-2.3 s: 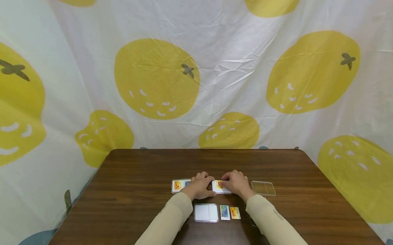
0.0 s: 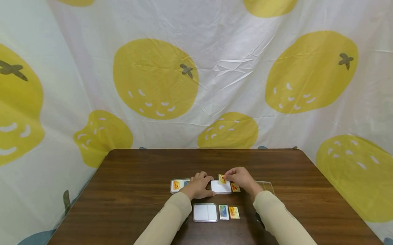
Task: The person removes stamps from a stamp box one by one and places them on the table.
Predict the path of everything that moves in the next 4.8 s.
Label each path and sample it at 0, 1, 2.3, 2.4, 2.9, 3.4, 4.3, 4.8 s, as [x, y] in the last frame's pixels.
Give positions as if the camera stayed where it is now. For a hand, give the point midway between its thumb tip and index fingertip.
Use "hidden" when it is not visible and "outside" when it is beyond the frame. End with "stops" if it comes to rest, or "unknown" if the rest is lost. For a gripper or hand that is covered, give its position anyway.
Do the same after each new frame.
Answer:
yellow and orange stamp: [222, 180] [234, 179] [245, 186] stops
right hand: [226, 175] [236, 174] [247, 180] [247, 180] [246, 181] [245, 180] [246, 178] [249, 177]

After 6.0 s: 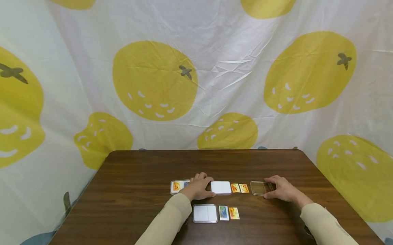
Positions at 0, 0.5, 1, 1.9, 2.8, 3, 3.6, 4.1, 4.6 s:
clear plastic stamp box lid: [262, 189] [262, 189] [261, 185] [249, 179] [229, 179] [225, 180] [220, 183] stops
right hand: [262, 185] [262, 186] [261, 183] [250, 177] [231, 179] [228, 180] [224, 180] [226, 182] [226, 183]

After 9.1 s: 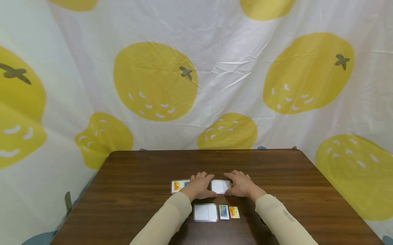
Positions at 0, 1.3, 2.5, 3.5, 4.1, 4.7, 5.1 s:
left hand: [217, 181] [194, 174] [181, 182] stops
right hand: [225, 180] [214, 178] [198, 181] [194, 182] stops

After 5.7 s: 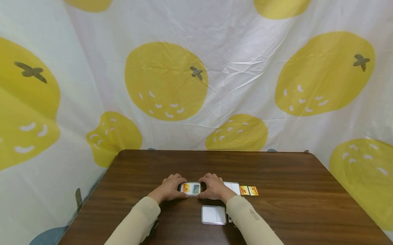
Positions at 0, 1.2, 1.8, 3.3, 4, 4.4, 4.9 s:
clear plastic stamp box lid: [190, 189] [190, 189] [190, 187] [180, 184] [163, 185] [158, 187] [154, 188]
left hand: [191, 185] [191, 185] [190, 184] [180, 181] [164, 182] [160, 183] [157, 184]

